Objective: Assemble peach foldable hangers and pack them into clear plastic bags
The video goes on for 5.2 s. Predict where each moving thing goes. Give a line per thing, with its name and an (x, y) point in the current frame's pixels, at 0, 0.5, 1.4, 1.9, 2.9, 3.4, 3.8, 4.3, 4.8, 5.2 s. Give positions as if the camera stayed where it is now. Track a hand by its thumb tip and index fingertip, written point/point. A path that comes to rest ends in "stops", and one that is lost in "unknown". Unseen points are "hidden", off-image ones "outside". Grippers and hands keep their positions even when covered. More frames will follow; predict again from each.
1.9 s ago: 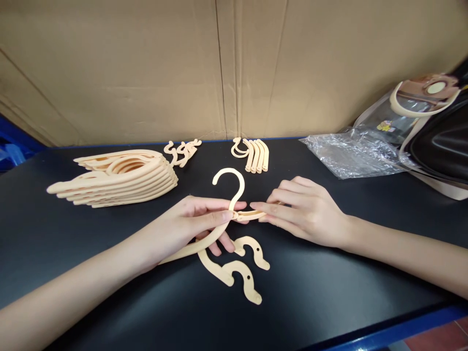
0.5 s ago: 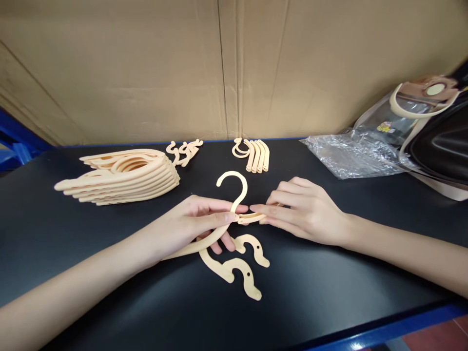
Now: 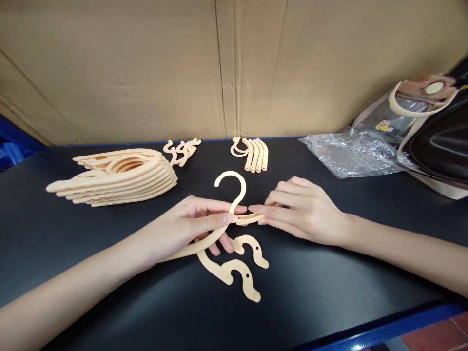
peach foldable hanger body with hook: (233, 216) (233, 217) (235, 219) (232, 212) (273, 183) (282, 188) (289, 193) (297, 198) (309, 195) (310, 195)
peach notched hanger end piece: (246, 241) (246, 241) (246, 241) (246, 241) (246, 241) (246, 241) (243, 239) (240, 220) (212, 205) (222, 213)
left hand: (244, 217)/(252, 214) (242, 217)/(251, 214) (245, 223)/(252, 230) (240, 223)/(219, 236) (221, 214)/(239, 196) (215, 223)/(243, 191) (240, 237)/(235, 240) (216, 217)/(239, 215) (226, 205)/(212, 214) (224, 217)/(219, 229)
right hand: (263, 218)/(255, 210) (262, 219)/(254, 211) (261, 217)/(247, 211) (260, 223)/(253, 208) (276, 192)/(267, 177) unknown

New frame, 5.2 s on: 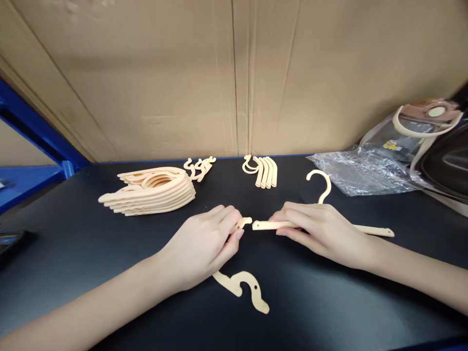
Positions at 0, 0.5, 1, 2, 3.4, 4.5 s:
peach foldable hanger body with hook: (319, 211) (316, 211) (320, 213) (321, 215) (315, 220) (317, 219)
peach notched hanger end piece: (238, 224) (239, 242) (237, 238) (240, 240) stops
left hand: (239, 228)/(234, 240) (265, 251)/(234, 253) (264, 251)/(229, 250) (262, 250)/(233, 247) (263, 251)/(232, 251) (261, 248)/(234, 250)
right hand: (281, 230)/(273, 227) (279, 241)/(280, 243) (279, 239)/(286, 241) (279, 243)/(284, 243) (277, 249)/(281, 248) (277, 247)/(281, 246)

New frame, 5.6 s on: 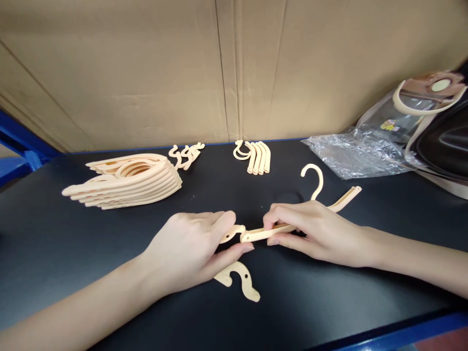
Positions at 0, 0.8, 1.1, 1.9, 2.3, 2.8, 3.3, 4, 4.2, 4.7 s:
peach foldable hanger body with hook: (312, 204) (313, 206) (315, 206) (312, 206) (313, 206) (312, 206) (306, 215) (291, 193) (288, 193) (287, 192)
peach notched hanger end piece: (229, 234) (233, 234) (233, 234) (231, 236) (229, 235) (231, 238) (233, 240) (217, 217) (220, 186) (241, 204)
left hand: (248, 241)/(220, 245) (252, 244)/(222, 245) (250, 242)/(221, 245) (245, 241)/(223, 247) (244, 239)/(222, 244) (244, 240)/(223, 247) (244, 239)/(217, 245) (223, 223)/(222, 223) (220, 221)/(234, 221) (234, 237)/(241, 217)
right hand: (271, 241)/(274, 238) (268, 240)/(273, 238) (268, 239)/(273, 238) (268, 242)/(272, 241) (269, 240)/(273, 239) (267, 240)/(271, 240) (267, 242)/(265, 237) (287, 204)/(285, 191) (287, 203)/(280, 188) (282, 201)/(280, 187)

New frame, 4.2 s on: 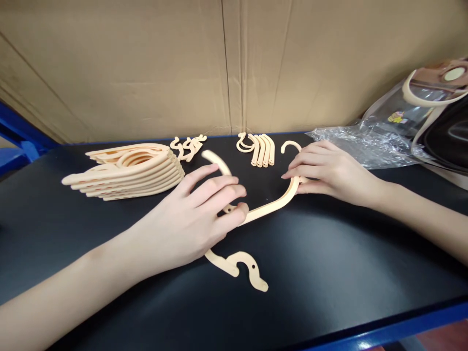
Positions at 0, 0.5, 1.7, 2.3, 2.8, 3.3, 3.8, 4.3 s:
peach foldable hanger body with hook: (295, 183) (293, 182) (273, 200) (261, 214) (242, 223) (201, 234) (216, 226) (216, 232)
peach notched hanger end piece: (225, 176) (246, 195) (245, 202) (215, 188) (215, 199) (215, 178) (214, 181) (208, 186)
peach notched hanger end piece: (235, 260) (235, 260) (235, 260) (235, 260) (235, 260) (276, 245) (302, 211) (288, 207)
left hand: (226, 212)/(239, 212) (240, 228)/(246, 208) (226, 210)/(244, 204) (217, 197)/(235, 201) (226, 200)/(230, 200) (207, 193)/(225, 197) (242, 219)/(250, 211) (243, 231)/(244, 231)
right hand: (292, 195)/(285, 180) (287, 193)/(285, 179) (280, 216)/(281, 193) (276, 235)/(257, 207) (271, 249)/(254, 223) (286, 222)/(267, 234) (282, 212)/(294, 202) (278, 215)/(283, 214)

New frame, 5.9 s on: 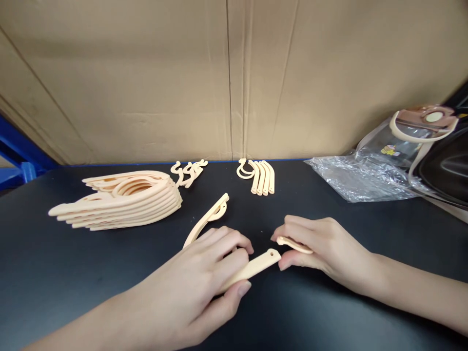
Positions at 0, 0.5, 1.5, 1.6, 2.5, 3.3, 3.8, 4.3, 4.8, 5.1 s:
peach foldable hanger body with hook: (219, 275) (223, 278) (224, 280) (225, 281) (224, 284) stops
peach notched hanger end piece: (214, 216) (210, 214) (212, 212) (211, 213) (205, 214) (210, 213) (192, 215) (192, 216) (201, 214) (198, 214)
peach notched hanger end piece: (301, 248) (301, 254) (301, 261) (302, 261) (307, 269) (300, 271) (302, 273) (303, 277) (306, 291) (308, 295)
left hand: (241, 279)/(252, 286) (246, 287)/(258, 288) (247, 286)/(251, 289) (249, 287)/(250, 290) (249, 286)/(250, 288) (249, 287)/(252, 288) (252, 291)/(254, 289) (252, 295)/(250, 296) (251, 298)/(253, 301) (250, 300)/(249, 301)
right hand: (276, 265)/(283, 251) (279, 280)/(286, 266) (281, 284)/(292, 274) (279, 282)/(298, 279) (283, 283)/(309, 292) (280, 283)/(298, 289) (282, 286)/(312, 302) (284, 288)/(313, 305) (285, 300)/(309, 300) (285, 330)/(310, 295)

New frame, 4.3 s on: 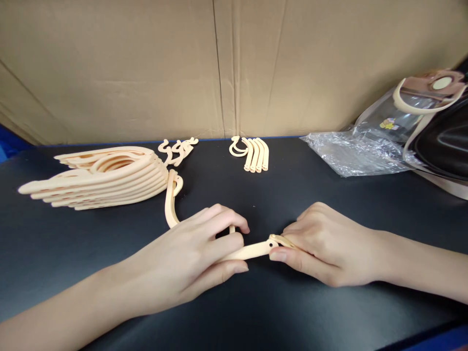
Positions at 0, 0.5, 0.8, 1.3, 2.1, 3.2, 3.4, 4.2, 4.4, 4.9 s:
peach foldable hanger body with hook: (211, 254) (214, 255) (212, 255) (212, 256) (211, 247) (203, 239) (205, 238) (235, 220) (240, 225) (257, 222)
peach notched hanger end piece: (176, 190) (187, 188) (183, 188) (184, 189) (183, 180) (202, 182) (206, 182) (210, 201) (211, 206) (238, 212)
peach notched hanger end piece: (290, 244) (292, 256) (294, 258) (292, 263) (295, 211) (247, 225) (245, 220) (267, 199) (273, 199) (257, 201)
left hand: (240, 260)/(238, 262) (239, 263)/(241, 266) (238, 264)/(238, 266) (237, 266)/(233, 272) (221, 217)/(229, 200) (216, 205)/(221, 196) (218, 206)/(225, 198) (193, 207)/(224, 195) (199, 206)/(224, 196) (223, 215)/(236, 201)
right hand: (270, 252)/(298, 267) (271, 263)/(295, 263) (270, 287)/(296, 259) (270, 290)/(299, 255) (282, 254)/(279, 252) (272, 253)/(255, 247) (275, 242)/(259, 240) (290, 193)/(269, 197) (289, 192)/(271, 196) (275, 199)/(269, 196)

